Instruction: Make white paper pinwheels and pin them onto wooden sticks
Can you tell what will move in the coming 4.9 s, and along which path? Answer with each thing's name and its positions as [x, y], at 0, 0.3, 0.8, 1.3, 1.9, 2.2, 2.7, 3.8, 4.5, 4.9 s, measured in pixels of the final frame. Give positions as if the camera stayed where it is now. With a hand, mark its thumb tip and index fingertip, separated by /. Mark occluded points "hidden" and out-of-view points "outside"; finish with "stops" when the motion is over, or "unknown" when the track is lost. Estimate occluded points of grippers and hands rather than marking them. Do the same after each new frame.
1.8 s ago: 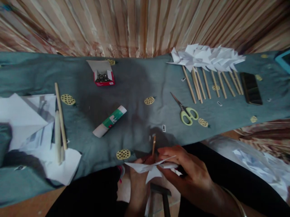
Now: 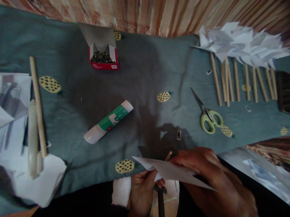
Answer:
white paper pinwheel: [167, 171] [167, 170] [168, 170] [169, 170] [168, 157] [167, 151] [163, 147] [163, 143] stops
wooden stick: [168, 158] [168, 158] [168, 159] [168, 159] [163, 178] [159, 192] [163, 207] [161, 210] [163, 206] [163, 204]
left hand: [160, 168]/[161, 181] [160, 169]/[163, 178] [160, 168]/[163, 172] [159, 167]/[162, 175] [158, 174]/[160, 185] [165, 171]/[164, 182] [174, 187]/[166, 181] [175, 186]/[169, 189] [174, 181]/[170, 185] [172, 180]/[169, 185]
right hand: [181, 168]/[174, 159] [183, 168]/[175, 160] [187, 168]/[177, 158] [185, 170]/[176, 160] [176, 158]/[175, 147] [173, 153]/[169, 141] [169, 151]/[168, 137] [166, 148]/[169, 140] [166, 147]/[169, 139] [165, 145]/[167, 137]

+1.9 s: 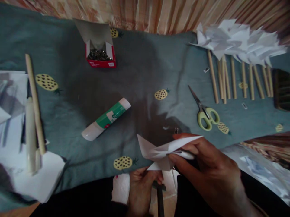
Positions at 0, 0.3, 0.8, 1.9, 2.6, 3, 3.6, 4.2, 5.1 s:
white paper pinwheel: [165, 153] [164, 147] [161, 143] [160, 140] [161, 141] [160, 139] [183, 156] [226, 65] [223, 66]
wooden stick: [161, 174] [157, 188] [160, 201] [158, 204] [160, 201] [160, 199] outside [181, 153] [186, 137]
left hand: [156, 171]/[158, 181] [162, 168]/[161, 178] [170, 181]/[163, 176] [171, 181]/[166, 184] [171, 176]/[167, 180] [169, 175]/[166, 180] [186, 187]/[176, 188] [219, 130]/[190, 124] [205, 133]/[185, 121]
right hand: [173, 155]/[172, 144] [170, 149]/[166, 138] [166, 148]/[165, 134] [164, 145]/[167, 137] [164, 144]/[167, 136] [162, 142]/[165, 135] [191, 145]/[178, 137] [177, 173]/[168, 168] [214, 143]/[197, 145]

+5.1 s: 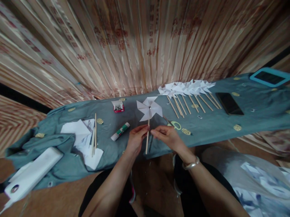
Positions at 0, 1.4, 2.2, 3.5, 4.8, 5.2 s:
white paper pinwheel: [150, 108] [156, 110] [160, 112] [157, 110] stops
wooden stick: [148, 131] [154, 132] stops
left hand: [151, 127]/[149, 126] [157, 130]/[154, 128] [159, 132]/[156, 131] [157, 130]/[154, 129] stops
right hand: [153, 130]/[155, 135] [157, 121]/[160, 125] [173, 113]/[173, 113] [157, 123]/[160, 129] [168, 117]/[169, 120] [164, 120]/[165, 123]

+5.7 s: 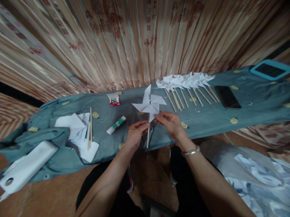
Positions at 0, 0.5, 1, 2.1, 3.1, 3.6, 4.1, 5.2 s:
white paper pinwheel: [150, 103] [151, 103] [154, 105] [152, 101] [149, 80] [156, 84] [155, 88] [155, 88]
wooden stick: [149, 127] [148, 127] [149, 129] [150, 125] [159, 101] [165, 98] [164, 100] [164, 100]
left hand: [153, 124]/[149, 123] [152, 124]/[149, 123] [153, 125]/[150, 125] [153, 122]/[151, 121] [141, 117]/[141, 116] [137, 119]/[137, 118] [134, 122]/[136, 121] unknown
right hand: [154, 115]/[156, 119] [161, 110]/[162, 118] [166, 108]/[166, 111] [152, 119]/[153, 124] [160, 108]/[164, 112] [166, 103]/[170, 101] [162, 103]/[164, 104] [133, 133]/[131, 127]

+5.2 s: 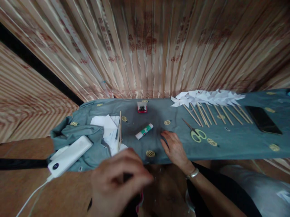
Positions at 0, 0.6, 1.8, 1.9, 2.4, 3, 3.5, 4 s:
white paper square: [109, 124] [108, 126] [145, 122] [168, 134] [176, 142] [177, 143] [181, 142] [181, 143]
right hand: [162, 140]/[160, 134] [162, 140]/[160, 134] [170, 139]/[170, 129] [180, 138]/[180, 127] [190, 157]/[182, 147] [188, 156]/[185, 146] [192, 152]/[188, 151] [190, 146]/[188, 146]

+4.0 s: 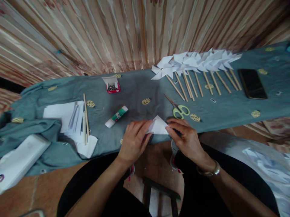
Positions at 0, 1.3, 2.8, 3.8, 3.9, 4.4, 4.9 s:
white paper square: [158, 127] [159, 126] [159, 129] [159, 133] [158, 132] [152, 133] [147, 131]
left hand: [151, 135]/[154, 125] [158, 148]/[161, 133] [142, 146]/[144, 135] [154, 139]/[158, 137] [153, 139]/[156, 137] [146, 140]/[149, 137] [147, 146]/[157, 135]
right hand: [167, 129]/[165, 129] [163, 127]/[166, 124] [172, 132]/[172, 133] [175, 141]/[164, 136] [173, 141]/[163, 135] [164, 134]/[164, 135] [159, 133]/[160, 134]

